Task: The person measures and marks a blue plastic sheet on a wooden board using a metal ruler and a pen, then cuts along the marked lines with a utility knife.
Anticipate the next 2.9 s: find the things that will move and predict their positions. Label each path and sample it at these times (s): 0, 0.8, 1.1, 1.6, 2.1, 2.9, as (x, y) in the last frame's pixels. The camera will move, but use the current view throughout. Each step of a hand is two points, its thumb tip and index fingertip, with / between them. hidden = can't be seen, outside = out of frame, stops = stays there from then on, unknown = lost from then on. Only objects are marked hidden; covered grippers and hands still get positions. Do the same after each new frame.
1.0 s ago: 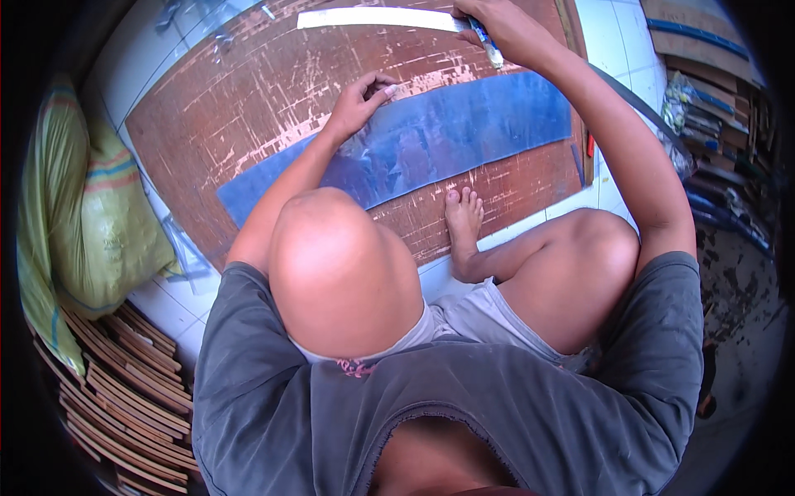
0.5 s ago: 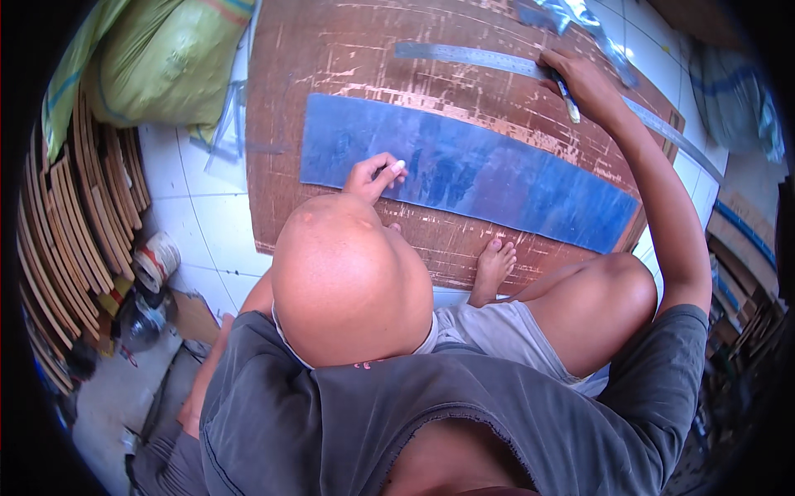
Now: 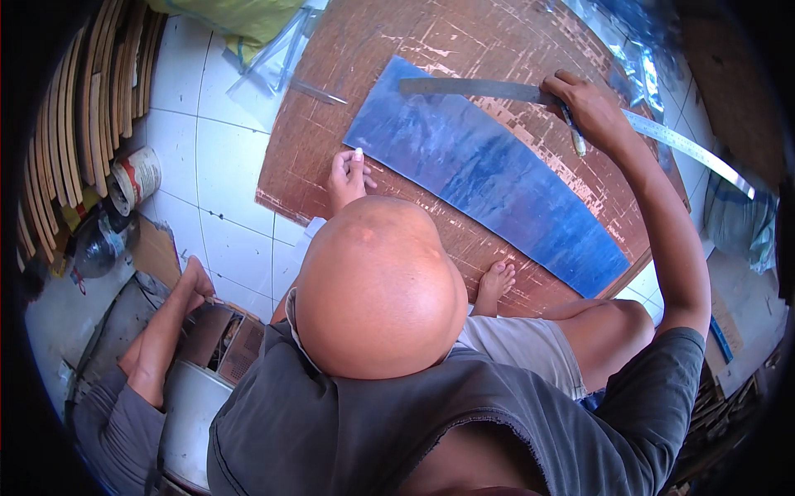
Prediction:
long metal ruler: (590, 104) (475, 58) (486, 41) (478, 16) (467, 38) outside
utility knife with pale handle end: (574, 131) (445, 126) (413, 136) (440, 110) (437, 151) (473, 47)
small white marking chalk: (358, 155) (346, 174) hidden hidden hidden (366, 141)
left hand: (359, 149)/(361, 156) (343, 167)/(345, 154) (308, 173)/(320, 164) (353, 173)/(362, 180) (355, 183)/(363, 190) (364, 135)/(372, 150)
right hand: (554, 101)/(553, 88) (413, 93)/(401, 83) (392, 93)/(383, 92) (406, 82)/(405, 82) (396, 106)/(390, 103) (441, 31)/(429, 28)

